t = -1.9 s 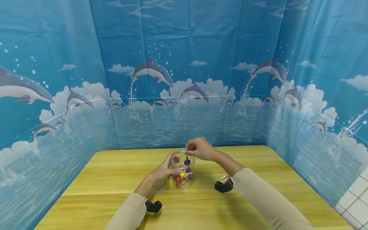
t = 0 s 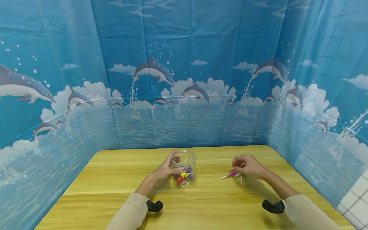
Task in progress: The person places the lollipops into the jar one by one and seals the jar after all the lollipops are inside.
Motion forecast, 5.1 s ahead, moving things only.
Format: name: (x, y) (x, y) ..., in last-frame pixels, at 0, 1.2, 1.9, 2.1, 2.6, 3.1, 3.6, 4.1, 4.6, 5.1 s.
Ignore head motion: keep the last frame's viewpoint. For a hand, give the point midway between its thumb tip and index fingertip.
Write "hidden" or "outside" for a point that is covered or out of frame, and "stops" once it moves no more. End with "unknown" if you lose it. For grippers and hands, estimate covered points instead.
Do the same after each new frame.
purple lollipop: hidden hidden (240, 166) (236, 165) (228, 162) (216, 157) (202, 149) (184, 155) (176, 164) hidden
right hand: (238, 168) (243, 170) (244, 158) (242, 157) (235, 155) (223, 148) (209, 140) (190, 146) (178, 156) (180, 157)

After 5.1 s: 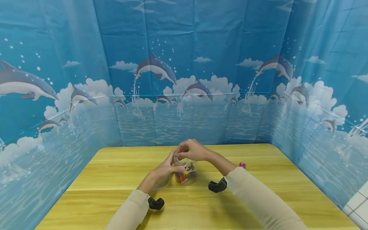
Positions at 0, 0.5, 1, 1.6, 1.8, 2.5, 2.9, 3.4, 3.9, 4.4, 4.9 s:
pink lollipop: (243, 165) (243, 165) (243, 165) (243, 165) (243, 165) (243, 165) (243, 165) (244, 167) (244, 166) (244, 165) (240, 156)
right hand: (182, 156) (189, 153) (196, 152) (207, 152) (214, 152) (239, 160) (246, 168) (248, 176) (252, 174) (255, 170) (251, 161)

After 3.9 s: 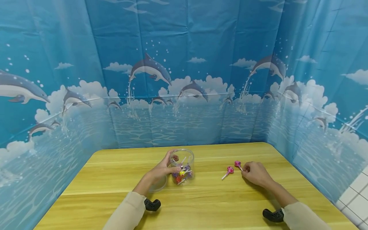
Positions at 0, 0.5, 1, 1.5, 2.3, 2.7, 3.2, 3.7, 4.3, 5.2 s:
pink lollipop: (239, 165) (239, 164) (235, 155) (222, 151) (197, 147) (189, 149) (176, 161) (174, 164) hidden hidden
right hand: (248, 173) (251, 168) (247, 160) (234, 153) (210, 149) (202, 150) (185, 158) (183, 159) (192, 152) (219, 164)

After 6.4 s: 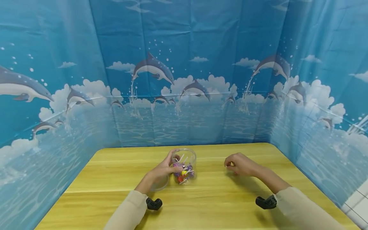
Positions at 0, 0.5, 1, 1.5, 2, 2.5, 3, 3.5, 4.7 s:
pink lollipop: (228, 171) (230, 166) (226, 160) (214, 153) (201, 146) (190, 150) (187, 161) hidden hidden
right hand: (231, 168) (236, 158) (234, 152) (223, 145) (210, 139) (199, 141) (193, 154) (191, 158) (191, 158)

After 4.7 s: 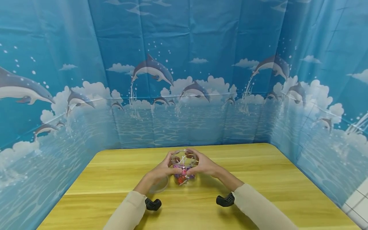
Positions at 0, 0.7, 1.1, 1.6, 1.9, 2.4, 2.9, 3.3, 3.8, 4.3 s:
clear plastic jar lid: (159, 183) (159, 183) (157, 182) (158, 176) (162, 173) (160, 162) (163, 154) (168, 151) (177, 148) (184, 153)
left hand: (186, 159) (167, 164) (163, 181) (164, 174) (168, 170) (166, 159) (170, 151) (175, 149) (186, 147) (194, 154)

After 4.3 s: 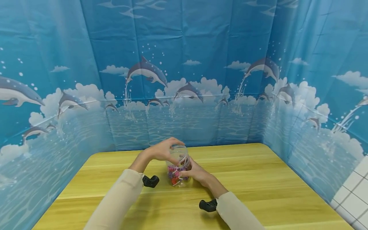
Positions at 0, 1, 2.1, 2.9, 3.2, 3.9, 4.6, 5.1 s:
left hand: (188, 154) (192, 160) (181, 153) (180, 157) (178, 155) (178, 155) stops

